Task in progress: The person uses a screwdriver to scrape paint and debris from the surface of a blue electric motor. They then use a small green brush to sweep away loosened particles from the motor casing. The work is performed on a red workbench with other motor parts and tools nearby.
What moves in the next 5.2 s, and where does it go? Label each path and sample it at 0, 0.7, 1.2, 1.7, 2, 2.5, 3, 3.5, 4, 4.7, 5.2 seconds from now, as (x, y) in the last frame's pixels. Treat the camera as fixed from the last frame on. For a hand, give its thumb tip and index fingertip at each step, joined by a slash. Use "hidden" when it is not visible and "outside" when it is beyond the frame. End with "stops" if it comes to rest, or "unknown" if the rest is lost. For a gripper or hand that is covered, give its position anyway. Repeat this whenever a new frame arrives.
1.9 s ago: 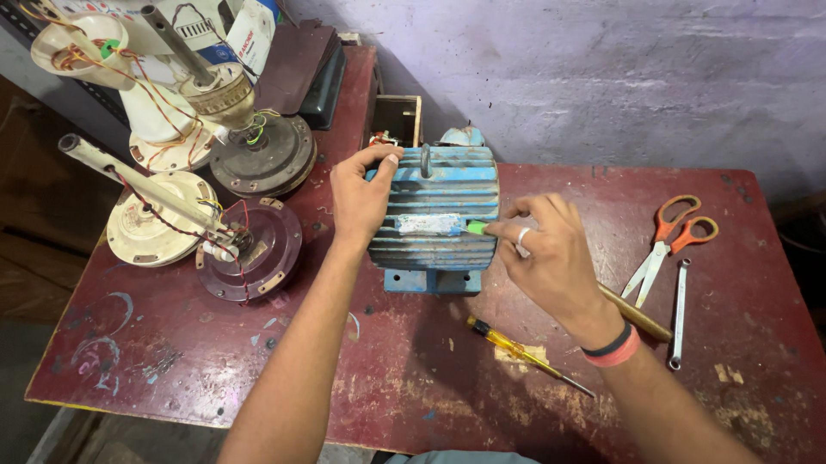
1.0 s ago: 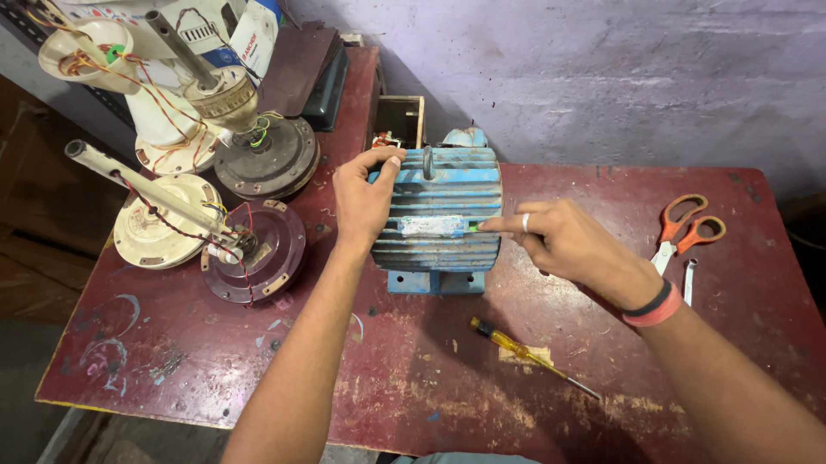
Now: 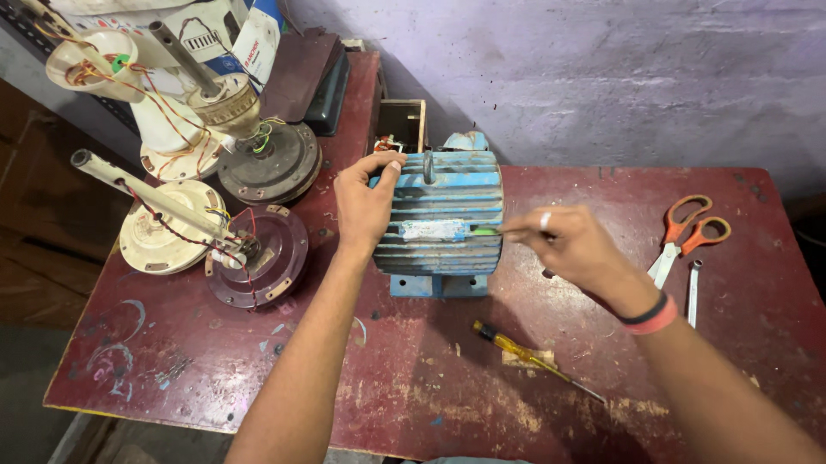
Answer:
right hand: (522, 232)/(510, 227) (515, 232)/(505, 226) (504, 235)/(497, 225) (511, 236)/(504, 229) (507, 229)/(503, 225) (511, 232)/(503, 228) (507, 236)/(501, 229) (504, 231)/(500, 225) (504, 229)/(500, 225) (506, 222)/(502, 219) (513, 238)/(506, 226)

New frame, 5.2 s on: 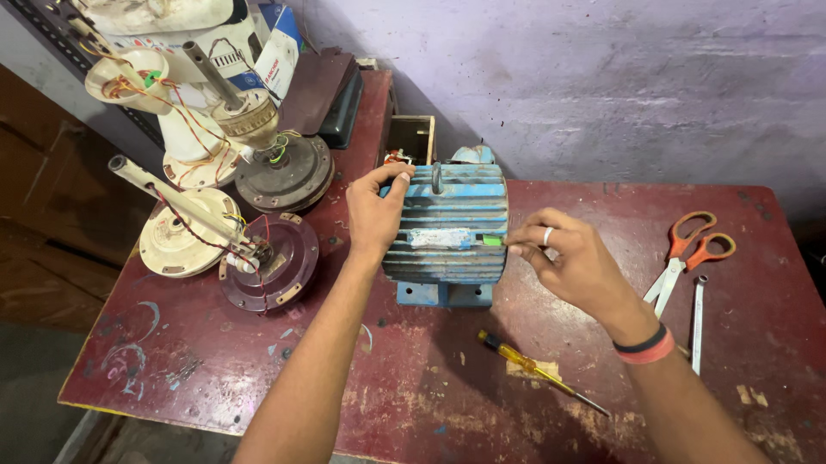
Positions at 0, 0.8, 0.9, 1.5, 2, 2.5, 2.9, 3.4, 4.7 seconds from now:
left hand: (404, 175)/(409, 167) (406, 174)/(411, 167) (406, 175)/(412, 167) (407, 173)/(411, 167) (408, 173)/(413, 166) (406, 172)/(411, 165) (400, 173)/(407, 167) (403, 183)/(411, 180) (434, 197)/(425, 179)
right hand: (519, 250)/(512, 239) (505, 248)/(507, 236) (507, 241)/(511, 230) (509, 239)/(511, 239) (506, 244)/(510, 236) (508, 252)/(507, 240) (501, 240)/(497, 230) (502, 241)/(500, 231) (498, 234)/(498, 222)

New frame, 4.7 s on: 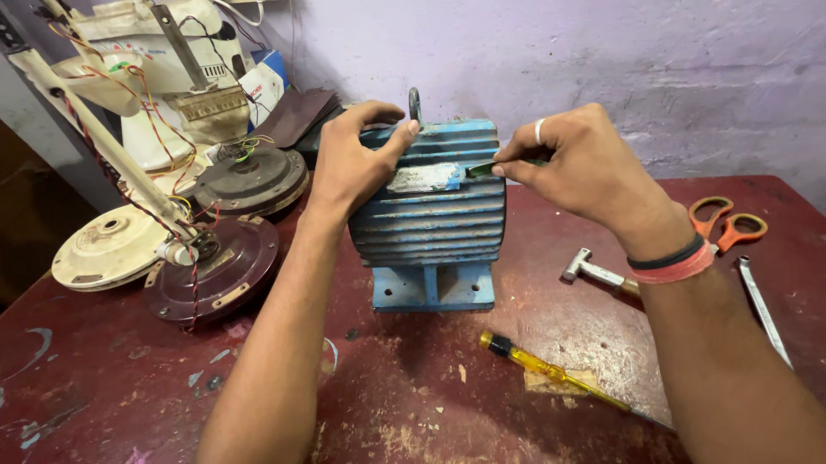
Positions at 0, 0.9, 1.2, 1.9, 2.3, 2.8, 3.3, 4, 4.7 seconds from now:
small green sandpaper strip: (485, 169) (488, 174) (490, 172) (488, 175) (491, 173) (490, 173) (531, 144) (486, 173) (482, 173)
right hand: (498, 170)/(497, 153) (516, 170)/(503, 157) (516, 168)/(502, 157) (517, 163)/(500, 158) (520, 170)/(510, 157) (512, 170)/(504, 158) (552, 142)/(538, 128) (502, 182)/(489, 165) (501, 170)/(488, 161)

